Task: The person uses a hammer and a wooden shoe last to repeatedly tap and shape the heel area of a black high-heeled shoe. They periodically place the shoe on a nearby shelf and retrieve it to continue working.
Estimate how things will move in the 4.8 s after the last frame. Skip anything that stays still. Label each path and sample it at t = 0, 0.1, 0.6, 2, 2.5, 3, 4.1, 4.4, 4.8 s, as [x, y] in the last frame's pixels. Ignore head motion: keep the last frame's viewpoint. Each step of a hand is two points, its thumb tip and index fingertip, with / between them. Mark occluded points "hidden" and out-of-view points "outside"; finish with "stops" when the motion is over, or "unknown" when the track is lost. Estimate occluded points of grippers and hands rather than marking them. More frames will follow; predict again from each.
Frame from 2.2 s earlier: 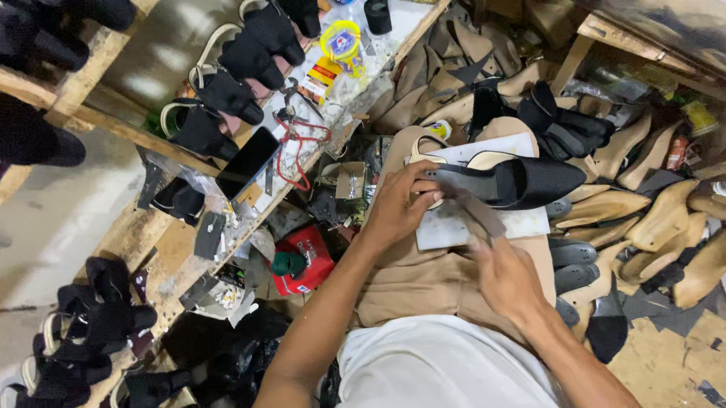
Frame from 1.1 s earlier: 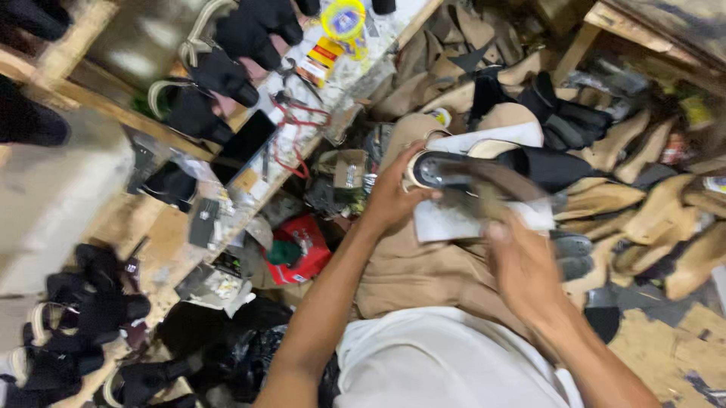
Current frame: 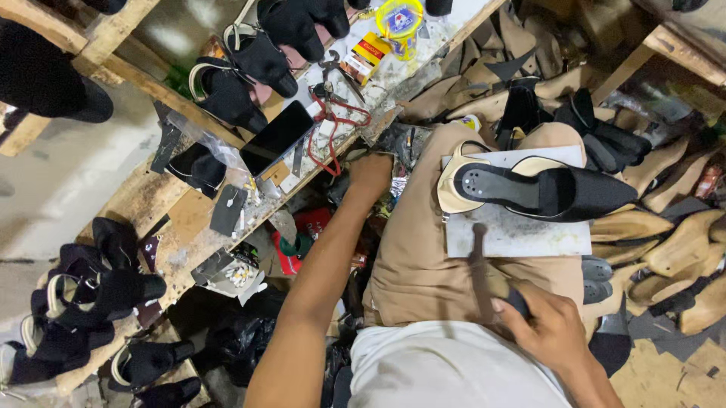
cobbler's hammer with black grip: [499, 289] [486, 297] [509, 287] [517, 243] [537, 232] [546, 207] [586, 230] [548, 234] [498, 233]
left hand: [385, 172]/[386, 171] [390, 168]/[389, 166] [387, 170]/[387, 170] [401, 179]/[403, 170] [475, 183]/[485, 166] [474, 184]/[474, 148] [474, 219]/[456, 141] [469, 219]/[446, 140] [462, 216]/[443, 136]
right hand: [501, 306]/[509, 288] [489, 313]/[501, 291] [506, 301]/[511, 284] [510, 257]/[507, 271] [535, 256]/[527, 266] [548, 234]/[544, 246] [533, 229]/[539, 237] [517, 228]/[529, 246] [499, 256]/[500, 259]

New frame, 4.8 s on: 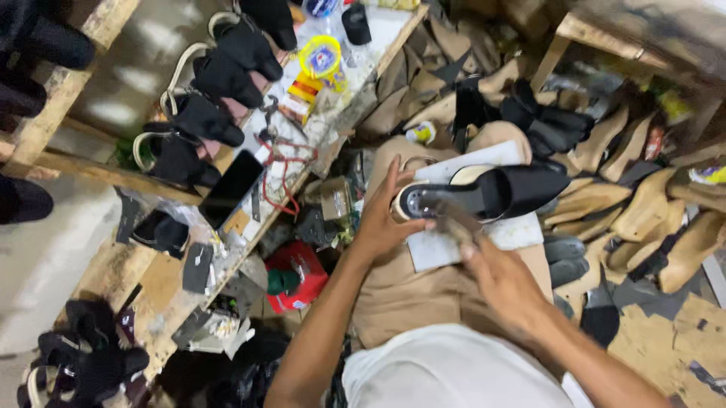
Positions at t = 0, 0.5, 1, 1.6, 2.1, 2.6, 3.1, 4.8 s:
cobbler's hammer with black grip: [463, 235] [447, 310] stops
black high-heeled shoe with ankle strap: [482, 194] [491, 184] [481, 184] [485, 184] [440, 201] [446, 193] [440, 190] hidden
left hand: [427, 225]/[392, 154] [393, 204]/[389, 194] [388, 195]/[384, 173] [421, 220]/[403, 169] [417, 197]/[375, 127] [429, 158]/[384, 112] [423, 149]/[388, 113] unknown
right hand: [469, 256]/[473, 258] [448, 229]/[456, 182] [439, 211]/[443, 174] [437, 212]/[441, 174] [480, 183]/[489, 151] [524, 186]/[528, 171] [490, 194]/[487, 193] [437, 155]/[438, 142]

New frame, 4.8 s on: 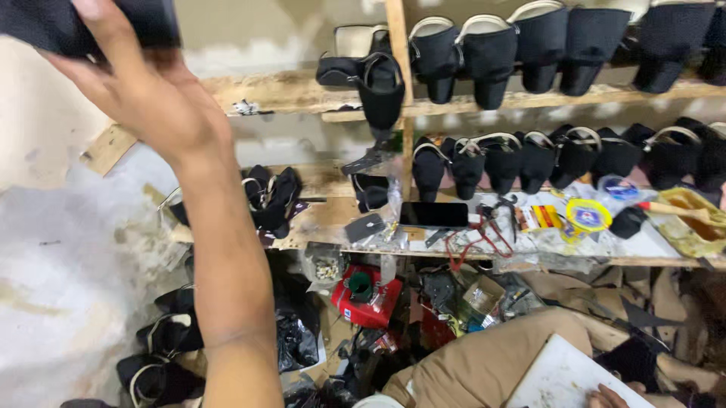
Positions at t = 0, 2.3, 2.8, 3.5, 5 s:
black high-heeled shoe with ankle strap: hidden [272, 87] [479, 247] outside outside
left hand: [101, 19]/[24, 5] [280, 158]/[290, 131] [461, 343]/[484, 356] [551, 407]/[591, 352] [519, 357]/[524, 356]

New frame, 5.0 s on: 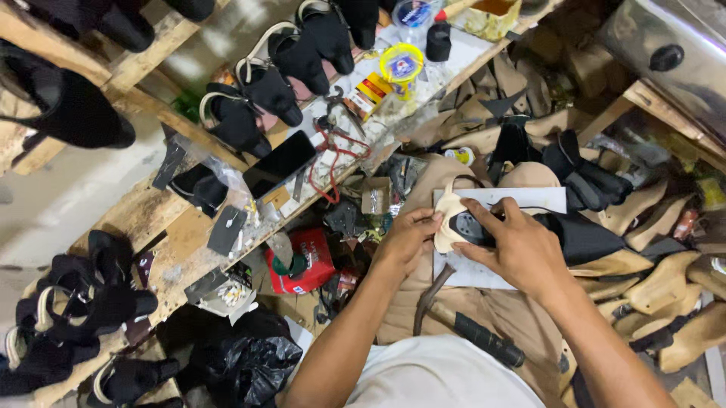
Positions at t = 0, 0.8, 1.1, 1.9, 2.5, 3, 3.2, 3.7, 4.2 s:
cobbler's hammer with black grip: [461, 323] [461, 323] [451, 315] [435, 315] [502, 269] [515, 275] [534, 280] [526, 266] [540, 263]
left hand: [438, 218]/[442, 213] [386, 196]/[388, 193] [384, 190]/[387, 189] [369, 206]/[372, 200] [443, 221]/[442, 202] [463, 229]/[464, 203] [461, 231]/[455, 204] [461, 232]/[453, 205] [476, 251]/[474, 200]
right hand: [459, 251]/[466, 203] [468, 258]/[484, 198] [460, 318]/[465, 294] [436, 329]/[443, 312] [503, 282]/[505, 260] [526, 304]/[524, 273] [518, 294]/[519, 260] [522, 286]/[529, 256] [551, 298]/[549, 307]

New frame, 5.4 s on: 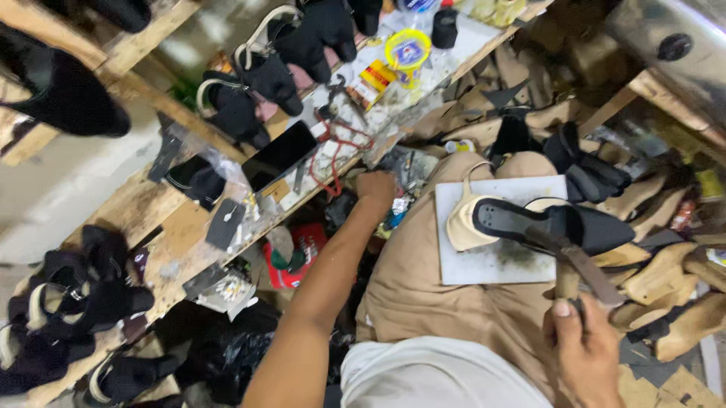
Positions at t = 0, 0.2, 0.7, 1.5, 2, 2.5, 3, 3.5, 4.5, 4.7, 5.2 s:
cobbler's hammer with black grip: [567, 283] [557, 289] [546, 273] [529, 258] [526, 264] [574, 296] [585, 260] [536, 274] [434, 326] [433, 326] [419, 321]
left hand: [389, 189]/[386, 189] [389, 190]/[386, 190] [385, 197]/[388, 192] [472, 215]/[475, 202] [464, 219]/[455, 199] [465, 218]/[451, 197] [471, 241]/[467, 188] [462, 237]/[459, 190] [383, 182]/[378, 185] [377, 184]/[377, 183] [360, 186]/[357, 187]
right hand: [562, 304]/[552, 306] [552, 309]/[543, 312] [539, 294]/[533, 294] [522, 276]/[522, 283] [530, 280]/[531, 259] [528, 280]/[527, 254] [585, 290]/[563, 293] [519, 267]/[519, 269] [445, 337]/[453, 325] [444, 336]/[452, 325] [433, 333]/[443, 324]

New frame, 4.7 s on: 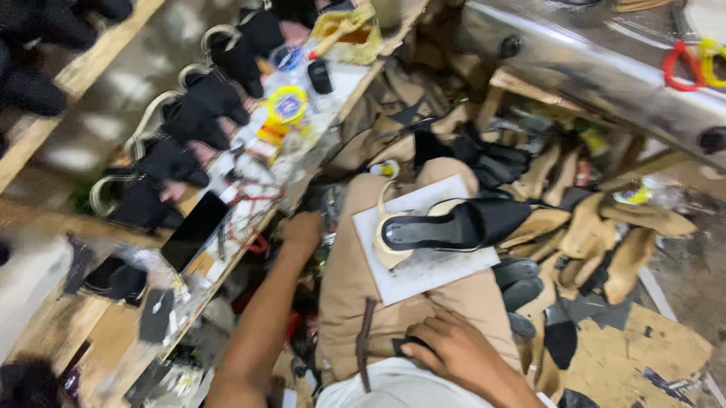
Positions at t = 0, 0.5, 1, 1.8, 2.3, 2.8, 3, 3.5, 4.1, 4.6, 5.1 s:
cobbler's hammer with black grip: [395, 346] [380, 346] [394, 351] [391, 345] [497, 324] [462, 276] [462, 269] [459, 259] [447, 282] [453, 278] [537, 262]
left hand: [317, 224]/[319, 223] [302, 231]/[301, 232] [311, 238]/[307, 235] [402, 244]/[411, 234] [405, 247]/[413, 216] [399, 246]/[402, 212] [404, 248]/[411, 218] [338, 242]/[331, 227] [404, 248]/[403, 223] [400, 251]/[396, 219] [407, 258]/[392, 208]
right hand: [407, 352]/[413, 338] [395, 354]/[404, 341] [406, 359]/[409, 340] [401, 356]/[401, 336] [461, 308]/[453, 289] [458, 289]/[455, 275] [461, 287]/[461, 274] [454, 275]/[449, 279] [453, 302]/[450, 271] [459, 298]/[456, 270] [536, 297]/[512, 290]

